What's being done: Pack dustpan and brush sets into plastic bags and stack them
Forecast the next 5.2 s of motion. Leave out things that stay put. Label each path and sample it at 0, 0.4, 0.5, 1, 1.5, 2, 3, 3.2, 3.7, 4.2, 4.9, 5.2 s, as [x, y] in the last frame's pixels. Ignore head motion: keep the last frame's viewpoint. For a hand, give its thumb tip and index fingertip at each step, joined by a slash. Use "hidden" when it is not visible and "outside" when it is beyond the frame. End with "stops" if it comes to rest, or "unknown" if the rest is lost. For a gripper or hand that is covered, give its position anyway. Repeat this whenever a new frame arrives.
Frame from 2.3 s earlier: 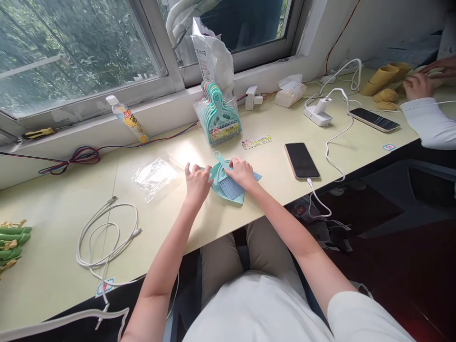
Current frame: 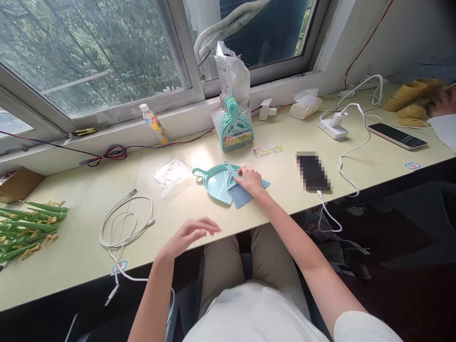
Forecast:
mint green dustpan: [217, 182] [217, 182] [217, 182] [217, 182] [217, 182] [229, 177] [228, 187] [229, 186] [207, 164] [209, 168] [203, 164] [204, 164]
mint brush with blue bristles: [241, 188] [242, 189] [243, 188] [240, 189] [240, 190] [221, 182] [228, 186] [229, 185] [210, 163] [212, 167] [203, 163] [203, 163]
colorful paper label: [269, 150] [269, 150] [269, 150] [269, 150] [269, 150] [269, 150] [269, 150] [269, 150] [248, 191] [248, 226] [216, 162] [217, 163]
left hand: [216, 229]/[226, 232] [231, 251]/[231, 238] [220, 253]/[219, 242] unknown
right hand: [236, 176]/[239, 176] [236, 177]/[239, 177] [236, 177]/[239, 177] [233, 178]/[237, 177] [232, 178]/[234, 177] [218, 172]/[221, 172] [217, 168]/[221, 164] [225, 160]/[227, 160] [242, 211]/[235, 197] [242, 223]/[234, 225] [218, 175]/[207, 173] [214, 171]/[210, 163]

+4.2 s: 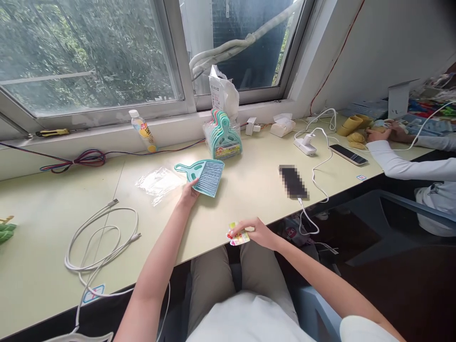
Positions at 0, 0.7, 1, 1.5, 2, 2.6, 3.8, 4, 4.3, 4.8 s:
mint green dustpan: [202, 177] [197, 173] [197, 173] [200, 172] [205, 172] [211, 175] [210, 174] [208, 178] [208, 171] [208, 166]
mint brush with blue bristles: [204, 176] [197, 172] [196, 172] [198, 172] [203, 172] [209, 175] [209, 173] [206, 176] [206, 169] [206, 165]
colorful paper label: [239, 234] [206, 172] [207, 173] [210, 173] [213, 174] [218, 175] [218, 173] [215, 177] [216, 172] [216, 168]
clear plastic bag: [160, 183] [160, 183] [160, 183] [160, 183] [160, 183] [173, 181] [178, 182] [181, 180] [185, 165] [192, 159]
left hand: [199, 178]/[198, 174] [199, 176]/[200, 172] [204, 180]/[199, 172] [205, 181]/[200, 171] [187, 173]/[185, 168] [187, 187]/[191, 189] [192, 181]/[188, 171] [190, 184]/[193, 170] [188, 180]/[183, 166] [180, 170]/[184, 166]
right hand: [237, 230]/[229, 233] [210, 184]/[199, 182] [207, 180]/[202, 172] [210, 178]/[210, 172] [211, 177]/[215, 173] [216, 179]/[219, 175] [216, 179]/[218, 174] [214, 181]/[216, 175] [213, 177]/[216, 172] [213, 173]/[217, 170]

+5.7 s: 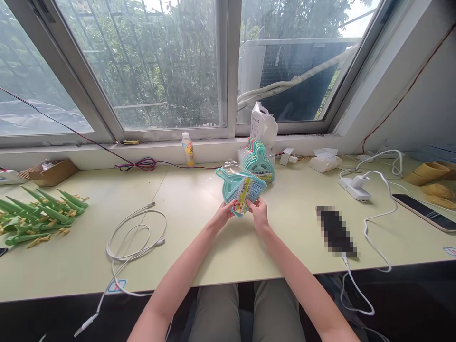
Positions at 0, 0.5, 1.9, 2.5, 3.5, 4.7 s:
mint green dustpan: [240, 189] [241, 190] [245, 192] [243, 192] [247, 188] [226, 188]
mint brush with blue bristles: [239, 188] [240, 188] [244, 190] [242, 190] [247, 186] [226, 186]
colorful paper label: [242, 196] [245, 197] [250, 199] [247, 204] [251, 196] [228, 192]
clear plastic bag: [238, 186] [237, 187] [243, 191] [244, 194] [248, 193] [227, 190]
left hand: [236, 199]/[240, 197] [238, 203]/[235, 197] [240, 200]/[240, 195] [240, 203]/[235, 192] [244, 203]/[243, 198] [218, 198]/[218, 192]
right hand: [244, 198]/[248, 197] [249, 198]/[252, 197] [251, 197]/[254, 195] [257, 194]/[256, 195] [253, 195]/[256, 193] [252, 199]/[246, 189]

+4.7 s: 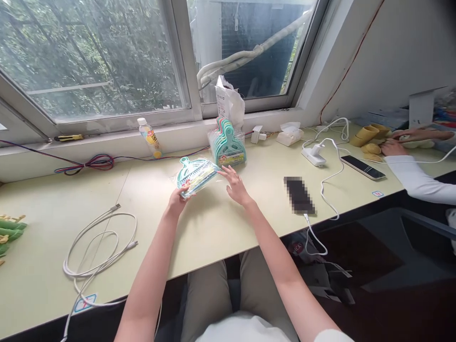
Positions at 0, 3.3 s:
mint green dustpan: [195, 176] [179, 163]
mint brush with blue bristles: [195, 174] [179, 162]
colorful paper label: [200, 180] [181, 167]
clear plastic bag: [198, 178] [180, 165]
right hand: [224, 183]/[217, 174] [218, 187]/[213, 187]

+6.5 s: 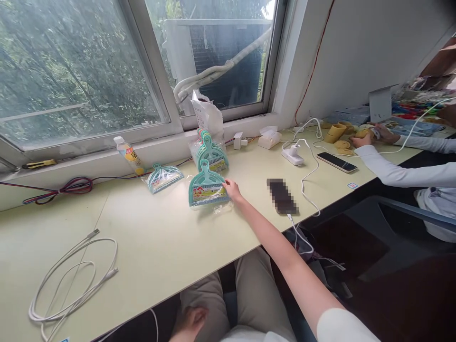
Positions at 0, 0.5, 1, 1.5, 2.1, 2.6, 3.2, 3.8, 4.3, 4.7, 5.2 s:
mint green dustpan: [208, 188] [208, 191] [203, 194] [192, 185] [203, 190] [208, 187] [200, 201] [199, 202] [197, 204] [199, 207] [222, 207]
mint brush with blue bristles: [207, 184] [207, 187] [201, 190] [189, 183] [199, 188] [205, 185] [199, 199] [200, 201] [224, 199] [242, 197] [219, 208]
colorful paper label: [208, 193] [209, 196] [203, 201] [194, 191] [206, 195] [213, 191] [234, 183] [242, 180] stops
clear plastic bag: [210, 196] [210, 199] [206, 203] [193, 188] [197, 195] [142, 200] [139, 209] stops
left hand: [212, 321]/[217, 313] [177, 193]/[171, 191] [188, 191]/[194, 191] [182, 190]/[182, 186] [181, 191]/[185, 189] [126, 213]/[105, 214] [188, 193]/[190, 194] unknown
right hand: [222, 184]/[220, 182] [220, 184]/[218, 184] [216, 183]/[215, 183] [206, 189]/[209, 192] [209, 189]/[214, 185] [216, 185]/[219, 182] [234, 180]/[235, 174] [192, 195]/[193, 191] unknown

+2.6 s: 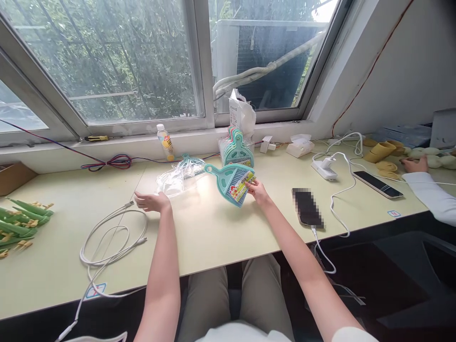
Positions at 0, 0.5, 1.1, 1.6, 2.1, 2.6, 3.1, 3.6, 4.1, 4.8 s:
mint green dustpan: [234, 182] [224, 194] [222, 195] [220, 196] [222, 199] [243, 204] [242, 202] [231, 196] [221, 187] [215, 183]
mint brush with blue bristles: [232, 180] [224, 192] [225, 194] [247, 196] [266, 199] [243, 203] [242, 202] [229, 197] [222, 186] [217, 182]
colorful paper label: [241, 186] [260, 184] [270, 182] [270, 182] [270, 182] [270, 182] [270, 182] [270, 182] [270, 182] [238, 238]
left hand: [159, 191]/[143, 188] [215, 184]/[215, 185] unknown
right hand: [243, 182]/[245, 179] [259, 180]/[260, 175] [218, 187]/[219, 183] unknown

